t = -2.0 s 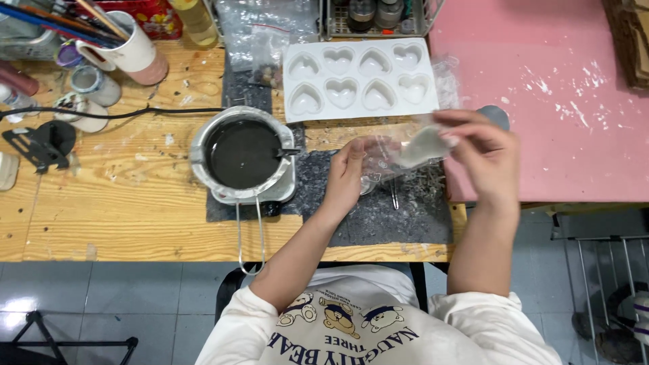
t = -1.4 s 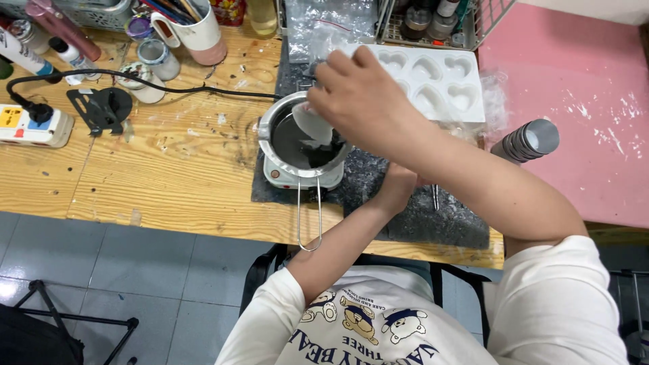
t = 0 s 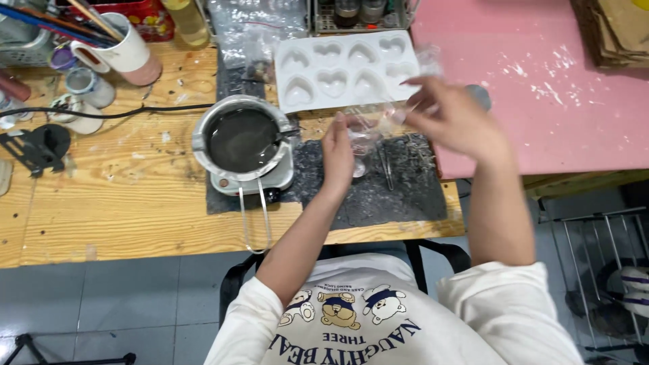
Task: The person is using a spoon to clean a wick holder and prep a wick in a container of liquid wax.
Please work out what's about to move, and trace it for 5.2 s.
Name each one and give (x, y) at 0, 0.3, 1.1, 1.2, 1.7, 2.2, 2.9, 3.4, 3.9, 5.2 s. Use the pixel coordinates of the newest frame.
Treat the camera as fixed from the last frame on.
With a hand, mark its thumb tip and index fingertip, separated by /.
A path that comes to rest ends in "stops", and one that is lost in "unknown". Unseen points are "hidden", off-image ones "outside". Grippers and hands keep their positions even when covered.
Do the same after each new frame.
clear plastic bag: (373, 124) (385, 118) (448, 63) (447, 64) (428, 68) (435, 81) stops
white heart mold tray: (348, 70) (348, 70) (358, 70) (362, 67) (351, 71) (356, 80) stops
steel melting pot with wire handle: (242, 138) (242, 138) (242, 138) (242, 138) (242, 138) (242, 138) (273, 145) stops
metal spoon: (285, 135) (285, 135) (285, 135) (285, 135) (285, 135) (285, 135) (264, 155) (250, 148) (268, 144) (262, 145)
left hand: (338, 115)/(363, 122) (358, 101)/(374, 104) (412, 78)/(409, 81) (415, 78)/(410, 80) (400, 99)/(405, 92) (361, 195)/(375, 192) (291, 215)/(316, 210) stops
right hand: (401, 114)/(406, 86) (409, 116)/(404, 112) (477, 46)/(481, 28) (476, 46)/(480, 27) (445, 40)/(451, 29) (348, 142)/(344, 114) (297, 134)/(290, 128) (296, 137)/(293, 135) (307, 104)/(299, 115) (306, 105)/(299, 114)

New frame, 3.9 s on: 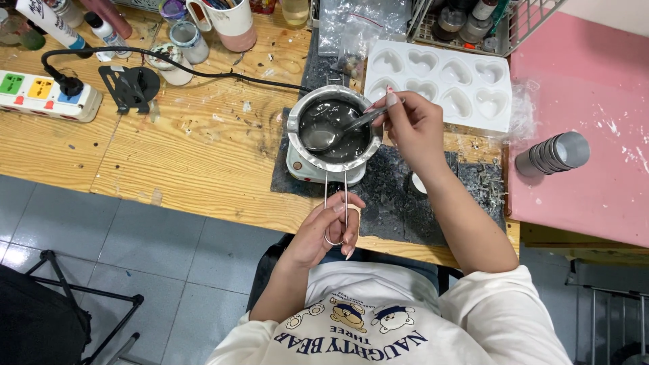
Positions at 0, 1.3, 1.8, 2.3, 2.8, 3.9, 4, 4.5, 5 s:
metal spoon: (353, 126) (352, 125) (366, 106) (335, 136) (353, 123) (337, 137) (343, 143) (341, 124) (359, 143)
left hand: (341, 203)/(360, 207) (342, 204)/(361, 207) (343, 205)/(362, 208) (354, 201)/(371, 203) (362, 193)/(374, 206) stops
right hand: (390, 96)/(377, 105) (392, 97)/(379, 104) (397, 117)/(396, 115) (354, 164)/(350, 150) (370, 153)/(369, 141) (364, 161)/(357, 149) (371, 163)/(363, 152) (366, 150)/(358, 137) (380, 154)/(375, 146)

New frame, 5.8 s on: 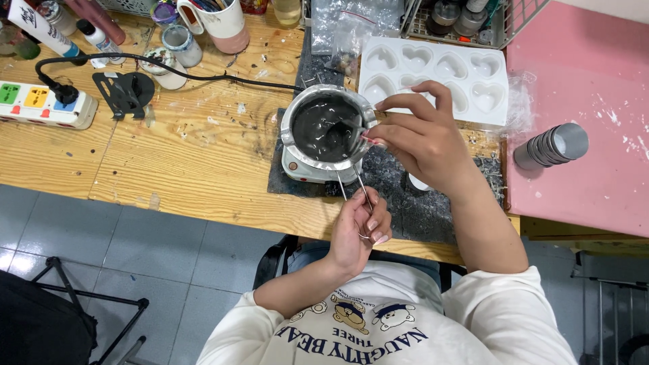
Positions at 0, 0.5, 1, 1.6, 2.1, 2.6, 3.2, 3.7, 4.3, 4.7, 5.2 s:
metal spoon: (353, 129) (351, 105) (364, 119) (359, 116) (368, 115) (366, 129) stops
metal tweezers: hidden hidden hidden hidden hidden hidden (453, 174) (453, 174) (457, 179) (464, 178) (497, 196)
left hand: (360, 192)/(372, 206) (361, 193)/(372, 205) (361, 193)/(372, 205) (360, 192)/(371, 204) (360, 191)/(371, 204) (352, 192)/(363, 204) (352, 193)/(365, 205) (358, 211)/(366, 203) (343, 212)/(361, 208) (358, 228)/(366, 208) (417, 239)/(419, 225)
right hand: (371, 145)/(368, 135) (371, 136)/(365, 122) (378, 107)/(368, 113) (390, 111)/(383, 110) (379, 122)/(375, 107) (418, 188)/(437, 132) (434, 182)/(457, 148) (442, 188)/(459, 182) (449, 190)/(461, 169) (461, 189)/(472, 166) (482, 197)/(489, 185)

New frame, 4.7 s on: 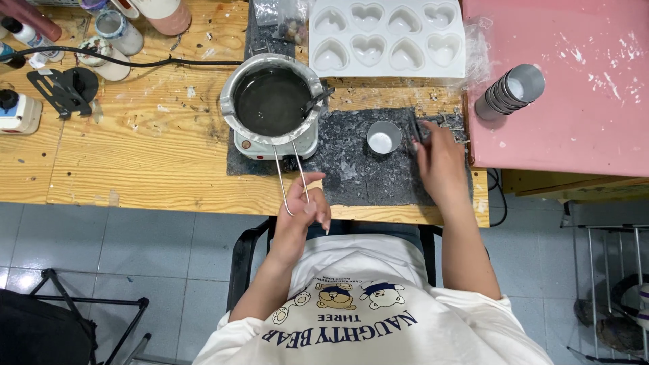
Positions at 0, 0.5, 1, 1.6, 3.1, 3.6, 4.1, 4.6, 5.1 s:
small metal cup: (383, 138) (383, 138) (383, 138) (383, 138) (408, 131) (402, 133) (405, 127) (410, 117) (554, 74)
metal tweezers: (417, 134) (442, 145) (428, 152) (407, 136) (447, 111) (440, 116) (442, 112) (454, 107) (592, 93)
left hand: (311, 197)/(320, 177) (377, 201)/(378, 188) (382, 185)/(377, 156) (383, 184)/(377, 155) (386, 178)/(382, 148) (392, 154)/(381, 122) (397, 162)/(396, 130) (378, 157)/(381, 140) (385, 168)/(388, 157)
right hand: (418, 146)/(425, 121) (432, 150)/(437, 136) (423, 156)/(425, 146) (393, 137)/(390, 130) (457, 91)/(442, 91) (453, 94)/(438, 93) (455, 93)/(440, 90) (468, 89)/(455, 85) (613, 78)/(621, 68)

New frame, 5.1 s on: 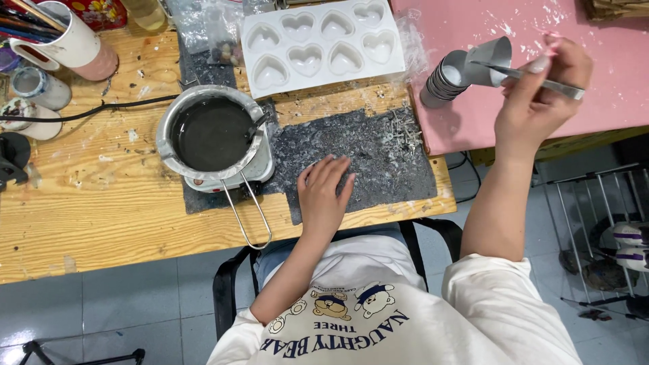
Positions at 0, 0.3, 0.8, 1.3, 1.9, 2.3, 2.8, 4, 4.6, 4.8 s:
steel melting pot with wire handle: (210, 133) (210, 133) (210, 133) (210, 133) (210, 133) (210, 133) (210, 133) (212, 148) stops
metal spoon: (256, 126) (256, 126) (256, 126) (256, 126) (256, 126) (256, 126) (256, 126) (250, 120) (224, 115) (240, 119)
small metal cup: (488, 62) (470, 61) (463, 63) (463, 63) (446, 64) (380, 69) (366, 90) stops
metal tweezers: (525, 77) (497, 71) (420, 141) (365, 157) (365, 157) (365, 157) (365, 157) hidden hidden hidden
stack of metal cups: (445, 81) (445, 81) (445, 81) (445, 81) (437, 74) (375, 81) (351, 104) stops
left hand: (350, 178)/(351, 166) (359, 190)/(346, 162) (347, 190)/(346, 185) (347, 192)/(342, 166) (348, 192)/(342, 167) (348, 192)/(342, 167) (249, 209)/(287, 201) (289, 210)/(297, 211) (277, 210)/(293, 214) (276, 209)/(294, 214)
right hand: (543, 58)/(547, 47) (497, 53)/(499, 42) (407, 129)/(407, 119) (387, 148)/(397, 127) (418, 94)/(479, 46) (364, 106)/(401, 48) (317, 100)/(322, 58) (260, 95)/(252, 104) (246, 113)/(242, 109) (250, 117)/(248, 115)

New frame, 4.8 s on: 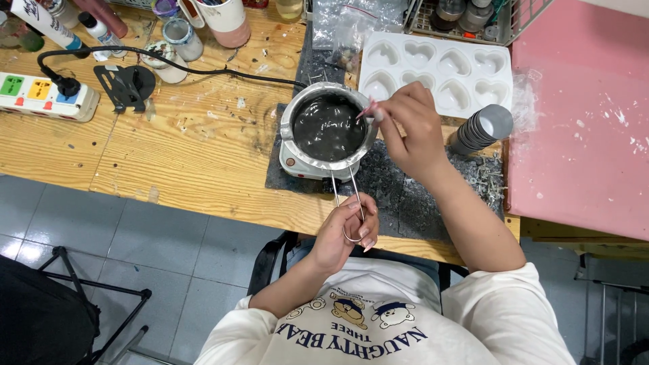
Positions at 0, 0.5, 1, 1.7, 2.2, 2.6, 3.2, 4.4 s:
steel melting pot with wire handle: (329, 126) (330, 127) (331, 127) (331, 130) (333, 129) (333, 129) (333, 131) (343, 135)
metal spoon: (363, 113) (357, 110) (352, 127) (335, 138) (341, 121) (355, 143) (357, 143) (358, 135)
left hand: (355, 203)/(368, 213) (355, 204)/(368, 214) (356, 205)/(370, 215) (358, 206)/(371, 215) (358, 206)/(371, 216) (358, 206)/(372, 215) (348, 198)/(362, 211) (294, 192)/(278, 170)
right hand: (373, 113)/(370, 111) (396, 89)/(382, 96) (379, 144)/(382, 138) (356, 158)/(353, 146) (359, 148)/(353, 135) (371, 147)/(371, 138) (371, 149)/(371, 141) (377, 152)/(373, 142)

